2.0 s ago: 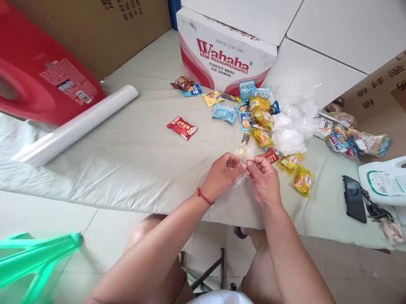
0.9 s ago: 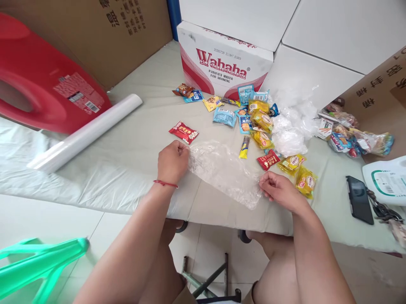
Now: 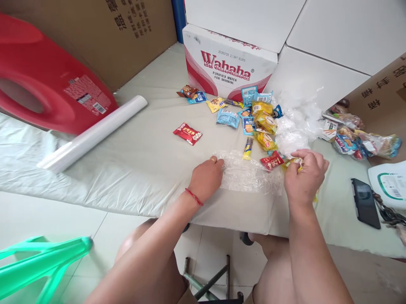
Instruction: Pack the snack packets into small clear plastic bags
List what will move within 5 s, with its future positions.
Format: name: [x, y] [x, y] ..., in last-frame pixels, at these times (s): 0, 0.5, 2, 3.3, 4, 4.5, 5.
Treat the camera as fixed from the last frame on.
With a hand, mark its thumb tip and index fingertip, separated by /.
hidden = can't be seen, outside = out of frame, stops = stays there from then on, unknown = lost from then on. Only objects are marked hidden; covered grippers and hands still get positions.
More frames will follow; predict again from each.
clear plastic wrap sheet: [249, 175] [229, 172] [223, 182] [223, 179] [236, 169] [222, 184] [225, 182]
left hand: [218, 169]/[221, 169] [218, 168]/[220, 166] [220, 161]/[219, 166] [214, 163]/[211, 165] [208, 182]/[208, 178] [218, 162]/[211, 175] unknown
right hand: [293, 165]/[286, 157] [235, 161]/[230, 156] [223, 163]/[219, 163] [222, 166]/[223, 167] [266, 154]/[267, 157] [240, 164]/[242, 166] [257, 163]/[254, 166]

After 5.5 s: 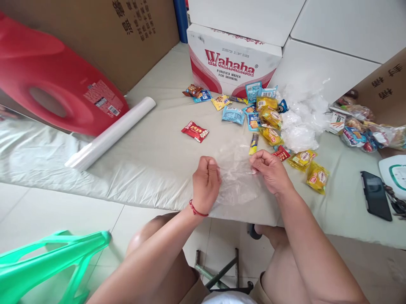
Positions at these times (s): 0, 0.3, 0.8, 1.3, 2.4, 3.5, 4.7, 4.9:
clear plastic wrap sheet: [236, 174] [234, 180] [241, 179] [242, 184] [236, 174] [243, 174] [242, 183] [240, 182]
left hand: [214, 160]/[216, 169] [195, 156]/[195, 161] [226, 165]/[229, 147] [223, 156]/[224, 159] [188, 142]/[183, 137] [219, 152]/[219, 145] [238, 161]/[237, 149] [237, 158]/[237, 149]
right hand: [249, 159]/[253, 162] [260, 159]/[266, 162] [261, 168]/[266, 170] [266, 168]/[270, 174] [270, 153]/[271, 161] [201, 240]/[194, 216] [257, 134]/[251, 133] [253, 122]/[243, 111]

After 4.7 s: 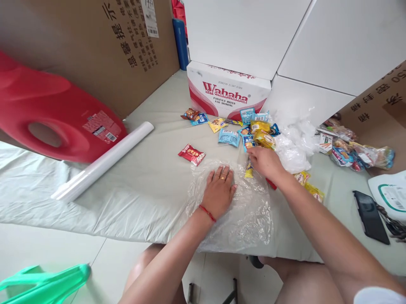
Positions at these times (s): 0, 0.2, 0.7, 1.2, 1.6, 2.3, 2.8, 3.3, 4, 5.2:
clear plastic wrap sheet: [240, 208] [238, 206] [234, 207] [230, 217] [227, 217] [237, 213] [237, 214] [236, 220] [236, 216] [225, 222]
blue cracker packet: [249, 141] [247, 144] [265, 127] [228, 198] [231, 194] [231, 194] [231, 194] hidden hidden hidden
light blue snack packet: [230, 138] [230, 138] [230, 138] [230, 138] [230, 138] [230, 138] [233, 157] [230, 191] [231, 193] [228, 196]
left hand: [236, 184]/[234, 171] [234, 182]/[234, 171] [218, 167]/[224, 165] [207, 160]/[218, 162] [211, 163]/[222, 164] [216, 168]/[220, 169] [210, 166]/[216, 165] [230, 191]/[223, 171] [228, 193]/[211, 167] [180, 213]/[189, 216]
right hand: [253, 156]/[247, 155] [249, 144]/[239, 133] [270, 128]/[266, 126] [238, 204]/[234, 203] [229, 212]/[227, 207] [233, 151]/[232, 139] [232, 167]/[230, 147] [229, 203]/[227, 181] [231, 175]/[231, 178] [239, 206]/[232, 215]

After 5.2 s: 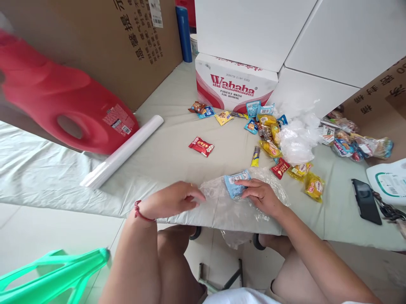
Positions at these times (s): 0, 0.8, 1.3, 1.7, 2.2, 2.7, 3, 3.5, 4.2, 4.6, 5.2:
clear plastic wrap sheet: [236, 205] [253, 202] [260, 189] [262, 188] [258, 192] [256, 197] [249, 198] [230, 189] [222, 188] [222, 186] [239, 183]
left hand: [197, 197]/[204, 200] [237, 180]/[238, 184] [240, 190]/[246, 185] [240, 191]/[245, 184] [244, 195]/[248, 184] [245, 207]/[249, 184] [242, 216]/[247, 184] [219, 208]/[225, 197] [207, 197]/[203, 208] [244, 239]/[250, 241] [230, 176]/[230, 171]
right hand: [248, 192]/[242, 200] [246, 195]/[243, 203] [270, 161]/[268, 164] [262, 162]/[262, 158] [292, 187]/[285, 202] [274, 204]/[274, 208] [266, 185]/[266, 189] [243, 174]/[243, 172] [243, 175]/[241, 169] [243, 181]/[241, 166] [255, 175]/[254, 166]

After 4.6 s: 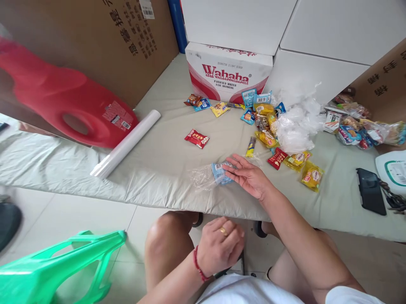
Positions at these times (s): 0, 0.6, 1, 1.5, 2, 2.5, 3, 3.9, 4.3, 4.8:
clear plastic wrap sheet: [213, 175] [230, 172] [231, 171] [230, 170] [232, 172] [235, 169] [235, 174] [239, 180] stops
light blue snack packet: [222, 172] [229, 167] [228, 167] [226, 165] [226, 167] [229, 165] [231, 167] stops
left hand: [231, 223]/[238, 225] [222, 166]/[223, 161] [219, 168]/[225, 157] [219, 169]/[212, 156] [220, 171]/[227, 162] [226, 172]/[234, 160] [225, 173]/[232, 163] [232, 169]/[237, 167] stops
right hand: [233, 170]/[233, 155] [246, 164]/[246, 156] [237, 162]/[236, 166] [225, 157]/[228, 159] [215, 149]/[219, 143] [219, 134]/[225, 130] [221, 155]/[223, 157] [257, 181]/[254, 164] [260, 183]/[259, 180] [246, 195]/[250, 185]

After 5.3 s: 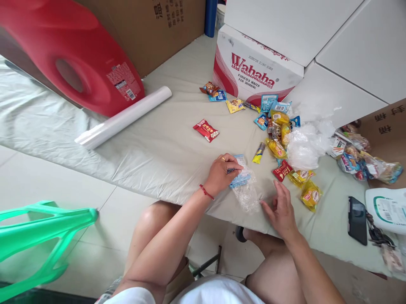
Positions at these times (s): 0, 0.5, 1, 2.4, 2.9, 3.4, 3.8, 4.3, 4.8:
clear plastic wrap sheet: [244, 183] [241, 172] [233, 169] [361, 191] [358, 176] [356, 174] [353, 171] stops
light blue snack packet: [240, 172] [240, 170] [233, 169] [361, 191] [358, 176] [356, 174] [353, 171] stops
crumpled clear plastic wrap: hidden hidden hidden hidden hidden hidden [306, 127] [264, 169] [264, 164]
left hand: [238, 170]/[244, 169] [238, 172]/[244, 174] [230, 165]/[228, 157] [243, 184]/[248, 187] [243, 182]/[251, 187] [252, 204]/[260, 210] [250, 181]/[258, 186] [268, 165]/[260, 171] [255, 160]/[257, 165]
right hand: [263, 200]/[273, 182] [248, 180]/[243, 180] [236, 165]/[243, 167] [370, 190]/[372, 192] [364, 161]/[365, 161] [350, 161]/[347, 165] [308, 133]/[314, 140] [264, 167]/[264, 166] [274, 158]/[273, 159]

